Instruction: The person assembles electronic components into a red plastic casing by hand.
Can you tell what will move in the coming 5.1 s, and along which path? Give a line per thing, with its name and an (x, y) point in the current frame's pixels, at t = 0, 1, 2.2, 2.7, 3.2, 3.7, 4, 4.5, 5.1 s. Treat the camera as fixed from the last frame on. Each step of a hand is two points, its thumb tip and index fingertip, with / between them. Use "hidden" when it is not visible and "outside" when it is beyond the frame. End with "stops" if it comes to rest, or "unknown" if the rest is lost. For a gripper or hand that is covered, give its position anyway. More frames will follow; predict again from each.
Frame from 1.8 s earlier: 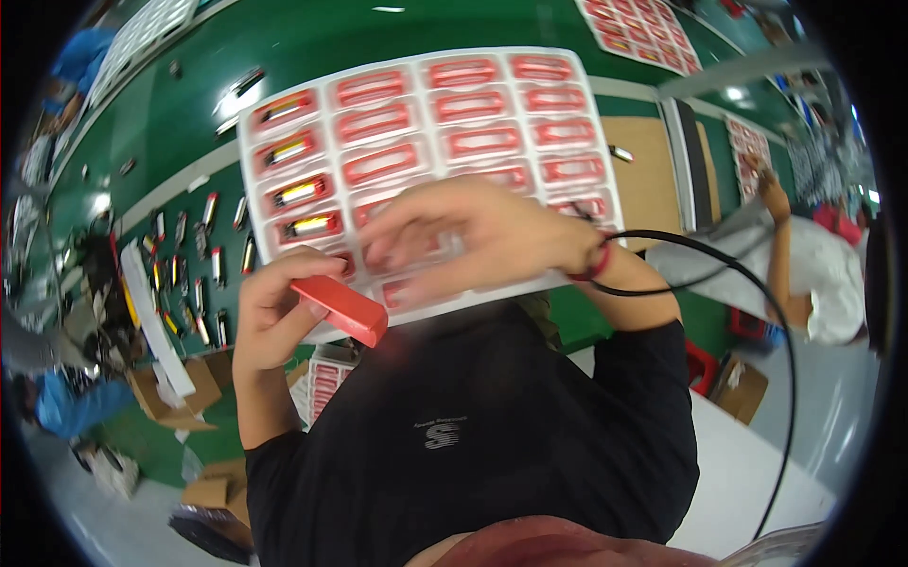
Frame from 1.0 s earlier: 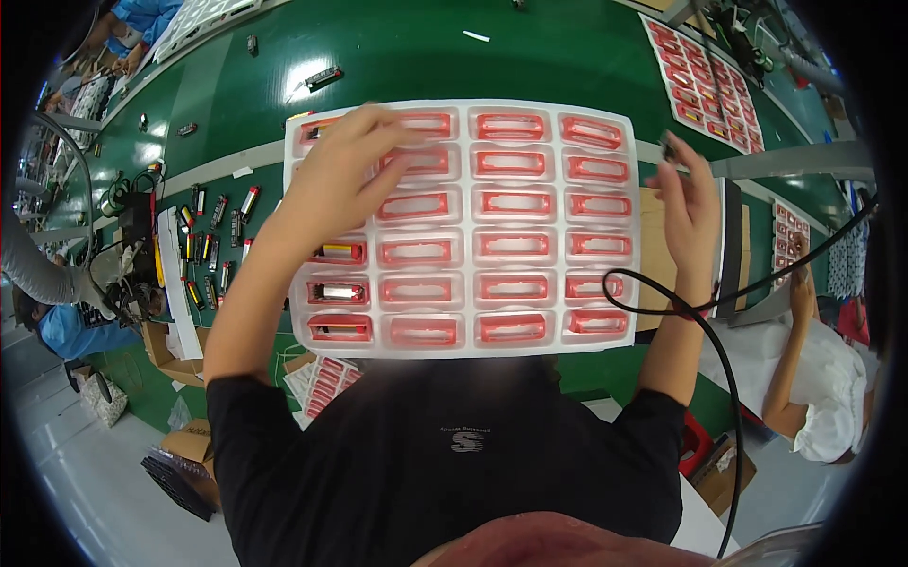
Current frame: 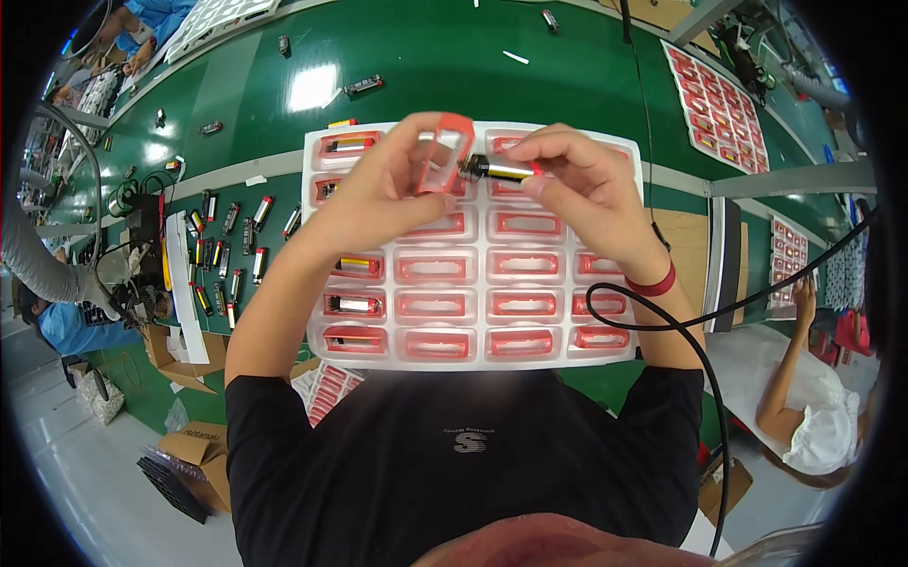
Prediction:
red plastic casing: (444, 153) (454, 211) (491, 212) (498, 217) (485, 238) (497, 231) (507, 234) (515, 240) (524, 248)
battery module with circuit board: (501, 169) (533, 228) (511, 221) (514, 226) (516, 244) (522, 241) (534, 245) (530, 266) (535, 251)
left hand: (452, 203)/(458, 122) (487, 224)/(487, 197) (492, 228)/(505, 185) (494, 233)/(506, 191) (480, 257)/(509, 214) (480, 237)/(510, 215) (493, 243)/(509, 219) (477, 265)/(502, 242) (487, 253)/(516, 219)
right hand: (531, 188)/(510, 156) (547, 227)/(533, 205) (545, 231)/(541, 212) (547, 235)/(542, 215) (547, 239)/(537, 223) (545, 240)/(532, 228) (554, 234)/(536, 216) (549, 239)/(529, 225) (563, 244)/(549, 222)

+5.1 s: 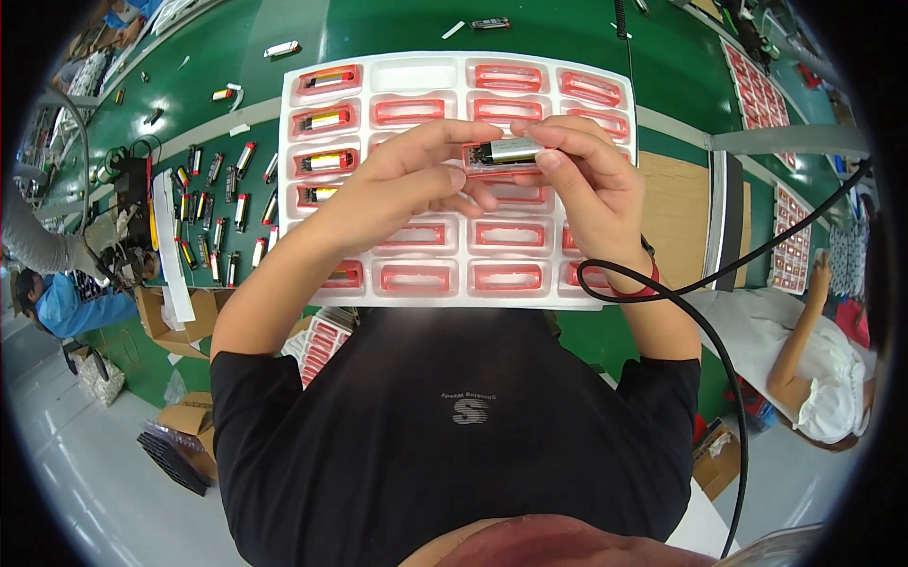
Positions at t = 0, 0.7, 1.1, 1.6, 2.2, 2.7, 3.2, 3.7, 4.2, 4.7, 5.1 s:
red plastic casing: (499, 157) (493, 153) (472, 132) (431, 79) (418, 73) stops
red plastic casing: (409, 111) (409, 111) (409, 111) (409, 111) (409, 111) (409, 111) (409, 111) (409, 111) (418, 94) (451, 94) (458, 97)
battery module with circuit board: (508, 152) (504, 154) (474, 124) (445, 98) (418, 74) stops
battery module with circuit board: (490, 24) (490, 24) (490, 24) (490, 24) (554, 33) (531, 18) (482, 96) (474, 101) (499, 70) (456, 92) (457, 97)
left hand: (461, 168)/(494, 136) (482, 164)/(513, 133) (437, 147)/(458, 110) (394, 95)/(414, 62) (396, 71)/(411, 60) (407, 79)/(423, 40) (449, 117)/(463, 82) (436, 116)/(442, 97) (397, 116)/(405, 95) (449, 122)/(462, 75) (459, 122)/(475, 78)
right hand: (544, 159)/(528, 134) (537, 159)/(526, 131) (511, 145)/(495, 109) (465, 94)/(443, 61) (570, 43)/(557, 21) (545, 21)/(538, 25) (511, 73)/(493, 90) (493, 129)/(487, 97) (537, 77)/(517, 63) (503, 101)/(501, 79) (498, 106)/(496, 83)

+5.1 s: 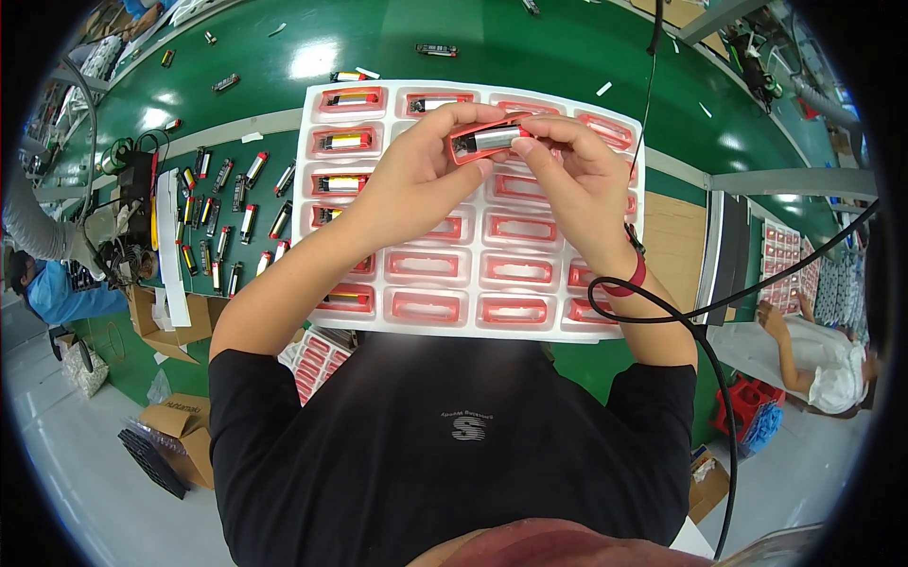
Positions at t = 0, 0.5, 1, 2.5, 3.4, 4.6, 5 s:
red plastic casing: (490, 139) (479, 149) (435, 114) hidden (440, 139) stops
red plastic casing: (440, 182) (440, 182) (440, 182) (485, 154) (499, 165) (436, 183) (436, 183)
battery module with circuit board: (490, 139) hidden hidden hidden (440, 139) stops
battery module with circuit board: hidden hidden hidden (489, 154) hidden (436, 183) (436, 183)
battery module with circuit board: (437, 51) (437, 51) (437, 51) (437, 51) (437, 51) (560, 71) (542, 166)
left hand: (485, 161)/(503, 118) (448, 164)/(477, 122) (412, 132)/(436, 105) (477, 179)/(501, 128) (476, 176)/(501, 143) (424, 247)/(437, 234) (462, 209)/(483, 167)
right hand: (523, 148)/(523, 125) (520, 162)/(507, 125) (518, 97)/(511, 82) (539, 179)/(529, 159) (538, 184)/(530, 146) (583, 67)/(561, 63) (579, 141)/(546, 149)

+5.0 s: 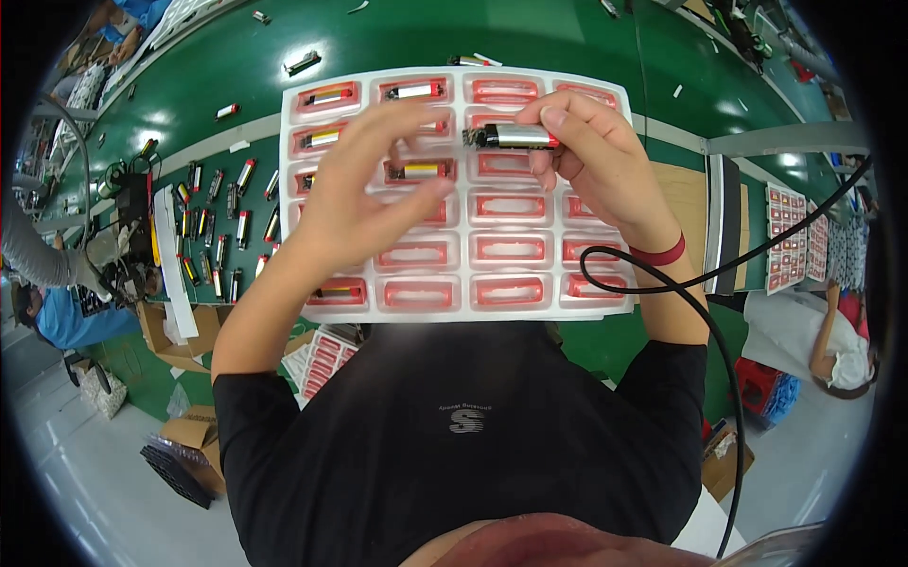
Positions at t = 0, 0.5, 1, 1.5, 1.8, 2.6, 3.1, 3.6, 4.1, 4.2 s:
red plastic casing: (428, 211) (430, 212) (431, 212) (413, 212) (441, 216) (458, 184) (476, 182) (468, 182) (488, 184) (483, 182)
battery module with circuit board: (512, 136) (486, 186) (526, 249) (519, 298) (540, 268) (466, 181) hidden hidden hidden hidden
left hand: (438, 191)/(454, 146) (447, 197)/(463, 173) (411, 226)/(412, 219) (403, 233)/(414, 191) (418, 239)/(443, 191) (469, 199)/(487, 154) (465, 198)/(492, 163) (431, 201)/(456, 161) (443, 197)/(472, 160) (440, 196)/(469, 158)
right hand: (551, 108)/(519, 120) (510, 164)/(486, 171) (521, 175)/(506, 171) (515, 304)/(520, 278) (547, 274)/(534, 251) (526, 197)/(508, 185) (515, 191)/(504, 150) (504, 194)/(479, 162) (523, 198)/(502, 168) (520, 195)/(497, 163)

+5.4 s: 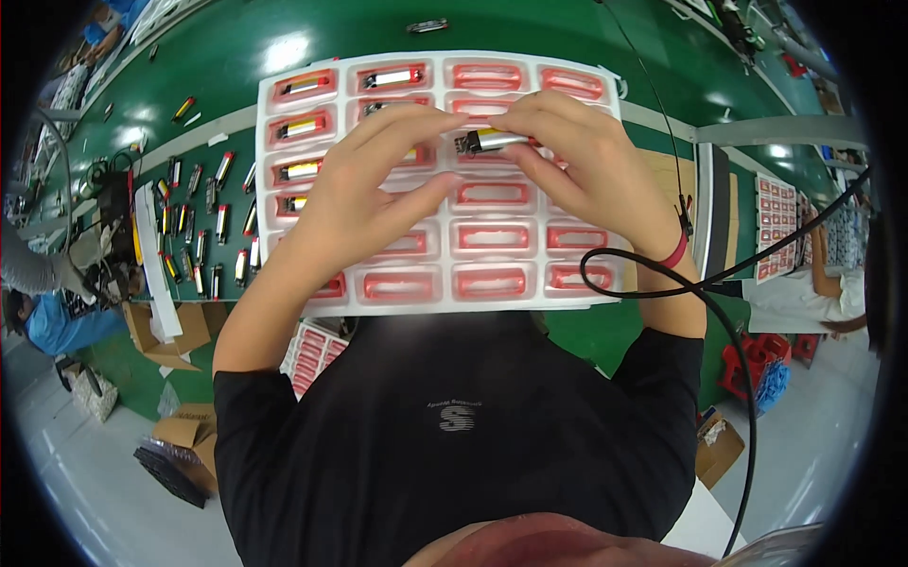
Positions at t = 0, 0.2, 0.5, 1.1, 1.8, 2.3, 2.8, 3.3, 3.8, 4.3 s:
red plastic casing: (406, 241) (406, 241) (406, 241) (406, 241) (404, 237) (439, 156) (434, 159) (447, 179) (396, 266) (389, 239)
battery module with circuit board: (490, 140) (476, 172) (472, 190) (473, 188) (492, 151) (442, 157) (438, 156) (418, 187) (402, 214) (388, 239)
battery module with circuit board: (427, 26) (427, 26) (427, 26) (427, 26) (427, 26) (427, 26) (427, 26) (427, 26) (427, 26) (558, 12)
left hand: (448, 178)/(455, 136) (444, 192)/(450, 155) (431, 201)/(440, 178) (432, 196)/(442, 171) (386, 246)/(405, 226) (414, 181)/(430, 127) (428, 179)/(448, 134) (412, 192)/(436, 149) (372, 266)/(394, 240) (396, 301)/(400, 288)
right hand: (527, 148)/(507, 117) (503, 182)/(480, 148) (494, 198)/(471, 168) (493, 204)/(477, 175) (535, 168)/(518, 141) (501, 177)/(490, 160) (497, 181)/(473, 161) (494, 184)/(470, 150) (543, 36)/(532, 20) (589, 25)/(584, 13)

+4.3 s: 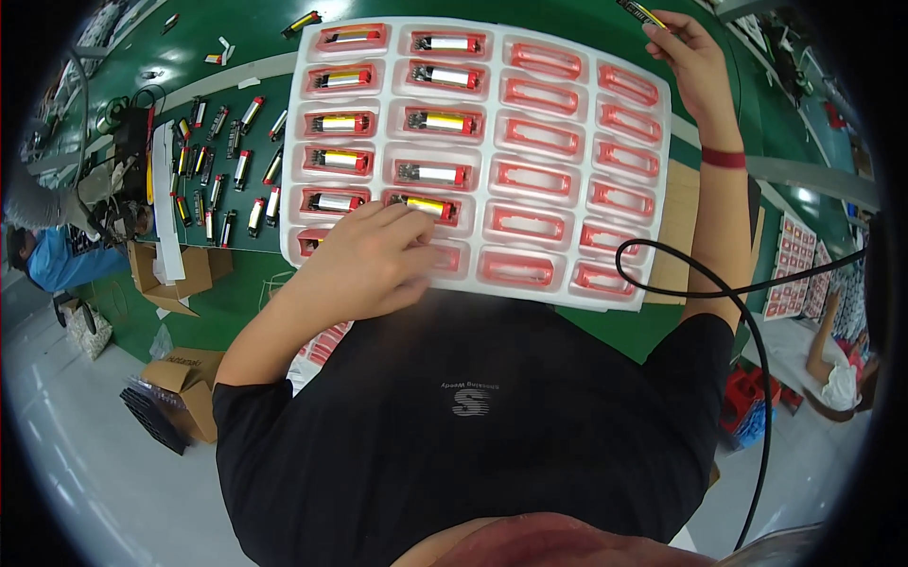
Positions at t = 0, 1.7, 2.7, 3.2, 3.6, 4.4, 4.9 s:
red plastic casing: (440, 258) (510, 173) (424, 261) stops
red plastic casing: (545, 60) (545, 60) (545, 60) (544, 65) (544, 24) (565, 98) (580, 53)
battery module with circuit board: (643, 14) hidden hidden (416, 261) stops
battery module with circuit board: outside outside outside outside (629, 48) (643, 46) (608, 57)
left hand: (418, 274)/(424, 261) (471, 182)/(506, 138) (428, 243)/(448, 226) (528, 71)/(534, 63) (539, 27)/(540, 4) (563, 106)/(562, 79) (550, 40)/(581, 34)
right hand: (651, 31)/(647, 18) (553, 183)/(537, 142) outside outside (663, 53)/(656, 32) (668, 68)/(667, 54) (647, 80)/(649, 57)

